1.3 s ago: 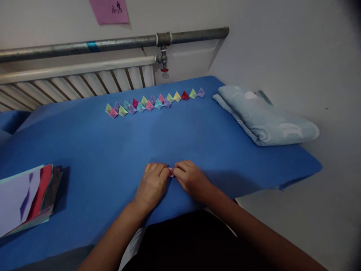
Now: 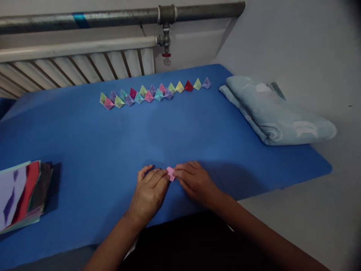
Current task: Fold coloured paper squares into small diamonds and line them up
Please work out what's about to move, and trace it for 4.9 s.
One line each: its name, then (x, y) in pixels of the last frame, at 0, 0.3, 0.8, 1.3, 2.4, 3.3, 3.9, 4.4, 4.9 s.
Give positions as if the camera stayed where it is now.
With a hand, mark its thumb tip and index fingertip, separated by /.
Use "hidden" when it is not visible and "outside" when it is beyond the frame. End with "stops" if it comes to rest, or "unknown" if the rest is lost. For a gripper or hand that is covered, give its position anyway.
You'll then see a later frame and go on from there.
left hand: (166, 179)/(172, 177) (167, 179)/(173, 177) (166, 179)/(171, 175) (167, 176)/(168, 174) (165, 170)/(166, 174) (167, 170)/(165, 176) (160, 180)/(165, 171) (160, 185)/(168, 172) (160, 187)/(167, 176)
right hand: (179, 176)/(170, 176) (178, 176)/(169, 176) (178, 175)/(171, 174) (175, 172)/(173, 174) (180, 170)/(177, 172) (171, 168)/(175, 171) stops

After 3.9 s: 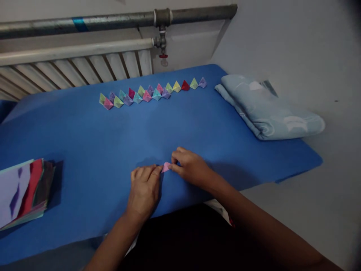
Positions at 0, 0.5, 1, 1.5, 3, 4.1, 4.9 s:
pink folded origami paper: (166, 166) (167, 166) (167, 167) (167, 167) (168, 166) (162, 163) (167, 176)
left hand: (159, 174)/(164, 167) (159, 179)/(167, 168) (159, 182)/(165, 171) (159, 182)/(166, 171) (163, 180)/(170, 168) (156, 171)/(152, 160) (161, 178)/(166, 178)
right hand: (170, 164)/(175, 166) (168, 164)/(174, 166) (168, 164)/(175, 166) (172, 165)/(175, 166) (174, 164)/(175, 165) (173, 168)/(168, 166) (178, 170)/(174, 169)

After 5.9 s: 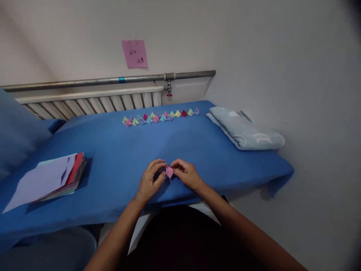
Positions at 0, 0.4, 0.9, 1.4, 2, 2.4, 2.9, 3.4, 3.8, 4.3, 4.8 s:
left hand: (163, 172)/(167, 166) (165, 174)/(170, 170) (168, 174)/(169, 172) (171, 175)/(172, 176) (166, 173)/(166, 177) (171, 175)/(166, 176) (175, 174)/(171, 174) (166, 171)/(169, 165) (169, 173)/(172, 172) (170, 174)/(173, 176) (171, 174)/(172, 175)
right hand: (171, 169)/(170, 169) (171, 168)/(171, 166) (173, 172)/(171, 172) (174, 173)/(172, 176) (178, 172)/(176, 174) (178, 173)/(176, 176) (181, 171)/(179, 171) (181, 173)/(178, 174) (174, 175)/(172, 174) (175, 174)/(172, 178) (174, 174)/(171, 177)

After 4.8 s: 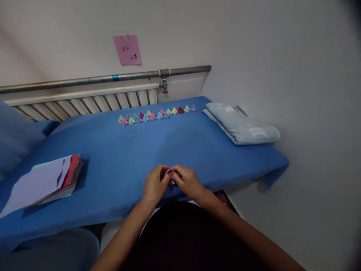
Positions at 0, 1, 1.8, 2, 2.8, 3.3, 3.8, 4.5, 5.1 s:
pink folded origami paper: (170, 175) (168, 172) (169, 176) (170, 176) (170, 178) (165, 170) (159, 160) stops
left hand: (169, 172)/(170, 172) (165, 169)/(164, 169) (166, 172)/(170, 171) (167, 171)/(170, 170) (168, 174)/(171, 175) (165, 163)/(166, 167) (148, 153)/(150, 153) (158, 161)/(158, 162) (155, 159)/(157, 161)
right hand: (172, 171)/(169, 174) (174, 173)/(172, 166) (173, 174)/(171, 168) (172, 175)/(171, 168) (173, 174)/(168, 177) (168, 162)/(164, 160) (171, 153)/(170, 154) (160, 158)/(161, 161) (159, 157)/(159, 160)

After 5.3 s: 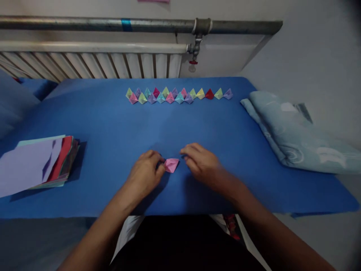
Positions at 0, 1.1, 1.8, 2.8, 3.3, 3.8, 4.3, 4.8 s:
pink folded origami paper: (171, 165) (163, 134) (163, 133) (163, 135) (163, 134) (163, 135) (162, 132) (162, 131)
left hand: (163, 163)/(165, 162) (155, 129)/(158, 128) (157, 133)/(156, 135) (160, 134)/(160, 136) (160, 132)/(159, 135) (161, 130)/(159, 135) (154, 131)/(157, 133) (154, 130)/(156, 133)
right hand: (185, 159)/(178, 160) (175, 133)/(169, 133) (170, 134)/(167, 134) (168, 137)/(162, 132) (168, 136)/(163, 133) (168, 136)/(162, 133) (169, 137)/(165, 138) (165, 138)/(163, 137)

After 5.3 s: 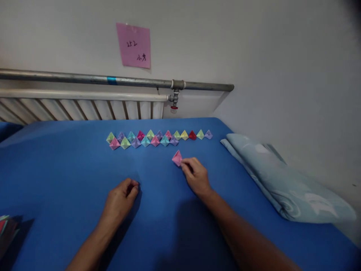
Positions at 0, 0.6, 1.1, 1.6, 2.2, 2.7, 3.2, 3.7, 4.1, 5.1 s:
pink folded origami paper: (177, 158) (184, 141) stops
left hand: (137, 185)/(138, 187) (139, 185)/(139, 187) (139, 185)/(139, 187) (139, 185)/(139, 187) (139, 186)/(139, 188) (138, 184)/(140, 187) (138, 186)/(141, 189) (136, 187)/(138, 188) (136, 188)/(139, 188) (119, 215)/(122, 214)
right hand: (182, 164)/(178, 165) (186, 142)/(183, 143) (185, 142)/(183, 143) (185, 141)/(182, 142) (192, 139)/(189, 138) (199, 143)/(197, 143) (194, 162)/(192, 162) (190, 162)/(188, 162) (188, 162)/(187, 162) (189, 168)/(185, 168)

